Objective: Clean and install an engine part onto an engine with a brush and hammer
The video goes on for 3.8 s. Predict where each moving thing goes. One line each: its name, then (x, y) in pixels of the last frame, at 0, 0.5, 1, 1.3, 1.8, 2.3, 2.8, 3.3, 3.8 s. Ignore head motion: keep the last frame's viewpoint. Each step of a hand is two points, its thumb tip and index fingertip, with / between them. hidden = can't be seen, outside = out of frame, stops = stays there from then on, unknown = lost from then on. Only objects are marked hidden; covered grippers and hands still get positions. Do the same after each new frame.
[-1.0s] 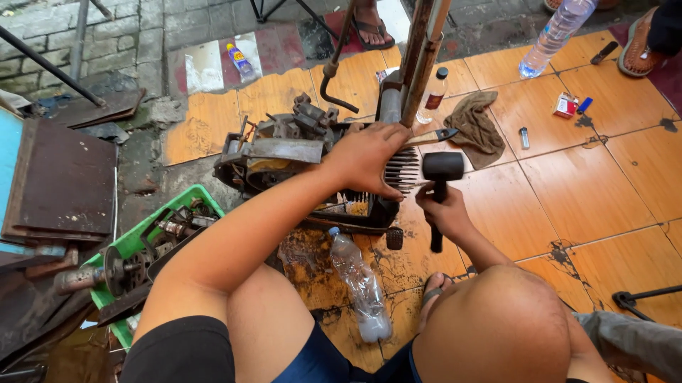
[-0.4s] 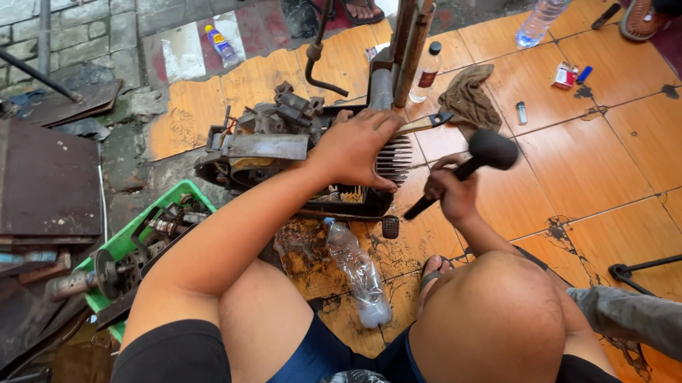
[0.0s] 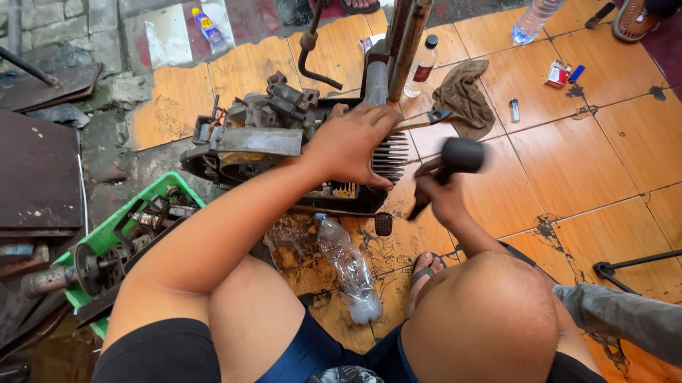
black rubber mallet: (453, 167) (458, 159) (491, 161) (502, 149) (427, 155) (496, 153) (436, 175) (445, 179) (438, 171)
wooden-handled paintbrush: (426, 119) (424, 122) (424, 121) (426, 119) (427, 122) (428, 121) (424, 110) (386, 89) (390, 97)
left hand: (391, 192)/(396, 119) (390, 193)/(396, 120) (391, 193)/(398, 119) (392, 192)/(399, 119) (395, 191)/(400, 120) (394, 192)/(400, 119) (397, 134)/(398, 114) (389, 166)/(379, 121) (383, 198)/(379, 116)
right hand: (418, 177)/(422, 172) (424, 173)/(425, 170) (434, 167)/(439, 163) (444, 159)/(450, 154) (414, 180)/(415, 170) (447, 164)/(456, 161) (421, 191)/(421, 188) stops

